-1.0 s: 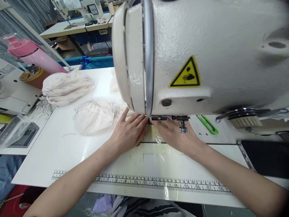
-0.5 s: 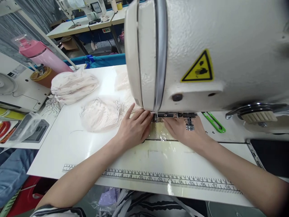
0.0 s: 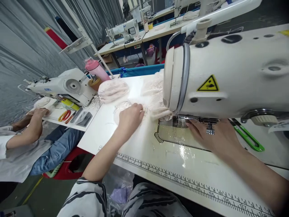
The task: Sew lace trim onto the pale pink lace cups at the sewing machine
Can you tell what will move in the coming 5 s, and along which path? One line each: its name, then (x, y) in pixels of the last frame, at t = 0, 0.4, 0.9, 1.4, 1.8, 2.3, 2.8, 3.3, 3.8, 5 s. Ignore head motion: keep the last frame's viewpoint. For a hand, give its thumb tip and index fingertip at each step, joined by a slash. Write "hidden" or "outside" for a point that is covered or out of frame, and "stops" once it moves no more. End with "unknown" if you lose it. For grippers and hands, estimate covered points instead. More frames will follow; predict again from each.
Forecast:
pale pink lace cup: (126, 112) (131, 112) (101, 109) (175, 154) (168, 157) (167, 153) (167, 151) (169, 145) (169, 144) (169, 128)
left hand: (143, 112)/(143, 113) (133, 116)/(134, 118) (90, 96)/(87, 101) (175, 138)/(176, 134) (168, 133)/(165, 129) (166, 130)/(166, 128) (176, 139)/(178, 128) (177, 136)/(178, 124) (178, 135)/(178, 124) (159, 136)/(161, 136)
right hand: (188, 124)/(191, 123) (189, 123)/(190, 120) (191, 122)/(195, 128) (195, 125)/(187, 126) (176, 138)/(176, 134) (181, 130)/(187, 132) (193, 131)/(180, 124) (184, 127)/(176, 117) (181, 128)/(176, 117) (188, 140)/(182, 138)

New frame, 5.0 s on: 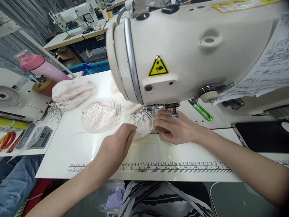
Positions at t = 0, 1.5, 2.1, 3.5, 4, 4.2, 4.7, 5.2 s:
pale pink lace cup: (141, 122) (143, 118) (142, 118) (141, 116) (140, 114) (140, 115) (137, 111) (137, 111)
left hand: (133, 134)/(136, 132) (145, 130)/(153, 126) (144, 129)/(150, 128) (146, 126)/(150, 116) (146, 125)/(150, 115) (144, 127)/(151, 119) (140, 126)/(147, 117) (140, 126)/(148, 117)
right hand: (161, 128)/(156, 128) (157, 124)/(154, 124) (156, 125)/(152, 126) (158, 120)/(150, 119) (158, 117)/(147, 115) (159, 118)/(150, 115) (155, 121)/(147, 121) (152, 123)/(149, 126)

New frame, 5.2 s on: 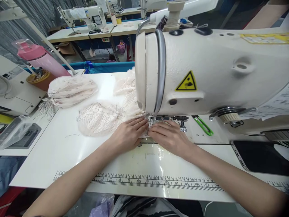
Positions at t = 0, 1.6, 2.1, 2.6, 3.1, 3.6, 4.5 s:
left hand: (141, 134)/(151, 125) (147, 134)/(154, 125) (142, 131)/(149, 123) (143, 129)/(147, 121) (144, 130)/(148, 121) (149, 130)/(150, 121) (148, 128)/(150, 122)
right hand: (155, 132)/(151, 134) (167, 124)/(156, 125) (158, 130)/(151, 130) (161, 129)/(152, 130) (171, 126)/(155, 126) (158, 129)/(156, 125) (154, 132)/(152, 123)

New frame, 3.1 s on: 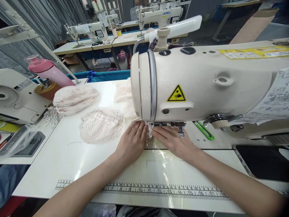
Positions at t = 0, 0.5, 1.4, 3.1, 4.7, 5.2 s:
pale pink lace cup: (142, 123) (141, 123) (140, 122) (138, 115) hidden hidden
pale pink lace cup: (101, 125) (101, 125) (101, 125) (92, 127) (149, 140) (149, 139)
left hand: (145, 136)/(148, 127) (149, 136)/(150, 127) (148, 135)/(150, 128) (123, 113)/(124, 105) (150, 141)/(155, 130) (150, 139)/(154, 129)
right hand: (170, 132)/(155, 132) (158, 135)/(156, 131) (155, 138)/(152, 129) (160, 127)/(161, 127) unknown

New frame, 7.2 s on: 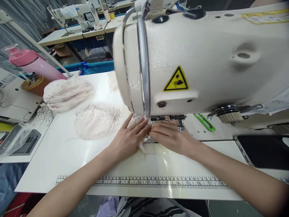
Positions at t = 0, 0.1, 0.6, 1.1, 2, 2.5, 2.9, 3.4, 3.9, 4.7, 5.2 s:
pale pink lace cup: (142, 127) (142, 127) (143, 126) (144, 126) (141, 123) (140, 123) (141, 122) (141, 121) (140, 120) (138, 122) (141, 126)
left hand: (138, 136)/(151, 126) (138, 136)/(151, 125) (141, 135)/(151, 124) (144, 135)/(152, 123) (136, 131)/(146, 124) (145, 136)/(146, 122) (146, 137)/(148, 122) (147, 133)/(147, 121) (142, 131)/(147, 129) (141, 133)/(139, 138) (143, 139)/(150, 124)
right hand: (158, 130)/(151, 135) (157, 131)/(151, 135) (161, 127)/(154, 132) (165, 125)/(156, 132) (155, 131)/(149, 133) (156, 130)/(153, 133) (156, 130)/(153, 129) (158, 125)/(155, 125) (158, 127)/(152, 128) (150, 136)/(149, 137) (151, 141)/(149, 143)

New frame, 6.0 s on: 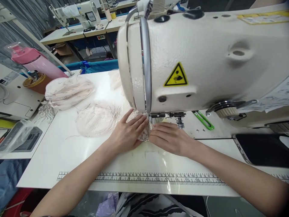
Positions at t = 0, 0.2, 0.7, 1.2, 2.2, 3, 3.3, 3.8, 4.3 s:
pale pink lace cup: (142, 124) (142, 123) (143, 121) (139, 118) (140, 119) (138, 115) (137, 114) (134, 113) (134, 114)
left hand: (144, 134)/(149, 121) (147, 134)/(150, 121) (149, 135)/(151, 120) (148, 134)/(153, 127) (143, 128)/(148, 120) (146, 129)/(150, 119) stops
right hand: (154, 135)/(152, 140) (157, 132)/(154, 137) (158, 128)/(157, 130) (159, 127)/(158, 129) (159, 123)/(154, 128) (156, 123)/(150, 119) unknown

